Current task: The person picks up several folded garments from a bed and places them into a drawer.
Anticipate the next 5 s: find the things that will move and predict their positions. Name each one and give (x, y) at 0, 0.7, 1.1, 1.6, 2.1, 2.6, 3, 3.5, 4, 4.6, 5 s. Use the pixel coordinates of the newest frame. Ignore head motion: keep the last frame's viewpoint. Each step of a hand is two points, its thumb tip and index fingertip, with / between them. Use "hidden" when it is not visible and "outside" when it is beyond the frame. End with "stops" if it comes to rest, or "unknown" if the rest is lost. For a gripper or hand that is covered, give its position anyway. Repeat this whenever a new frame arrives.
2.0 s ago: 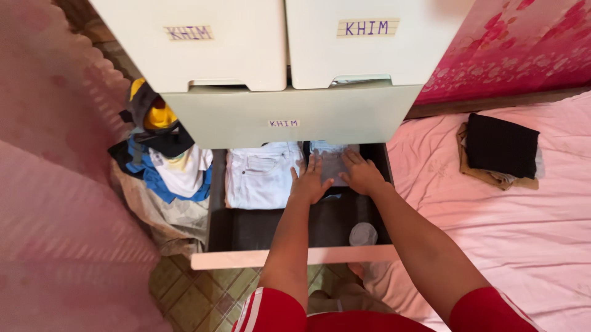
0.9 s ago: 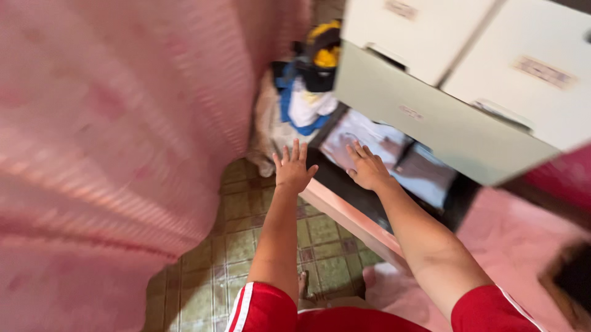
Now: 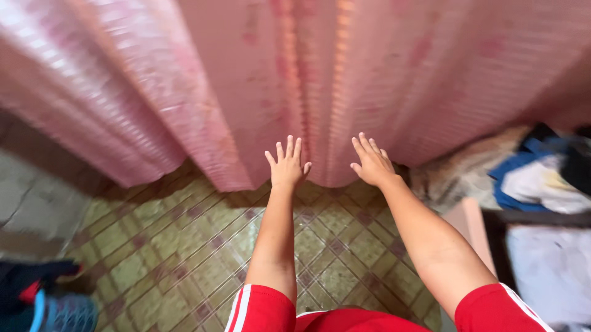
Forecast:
left hand: (310, 164)/(298, 138) (152, 218)/(122, 200) (78, 280)/(31, 277) outside outside outside outside outside outside outside outside
right hand: (353, 166)/(355, 138) (196, 188)/(179, 164) (111, 239)/(77, 221) (34, 310)/outside outside outside outside outside outside outside outside

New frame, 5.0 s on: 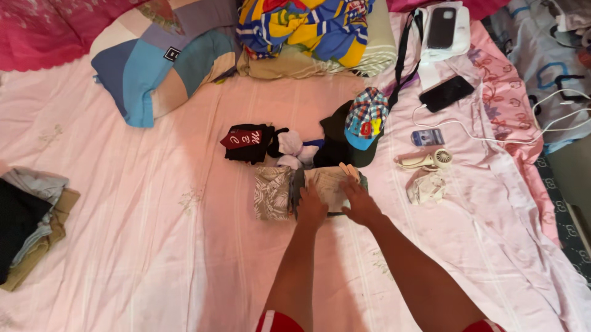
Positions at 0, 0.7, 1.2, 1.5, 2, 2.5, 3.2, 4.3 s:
folded beige shorts: (330, 186) (335, 181) (360, 171) (398, 188) (550, 269) outside outside hidden
left hand: (325, 207)/(309, 180) (333, 186)/(320, 168) (348, 178)/(342, 156) (381, 189)/(357, 152) (516, 259)/(552, 223) outside outside unknown
right hand: (344, 210)/(341, 182) (346, 203)/(352, 169) (377, 182)/(393, 151) (418, 203)/(437, 169) (572, 292)/outside outside unknown

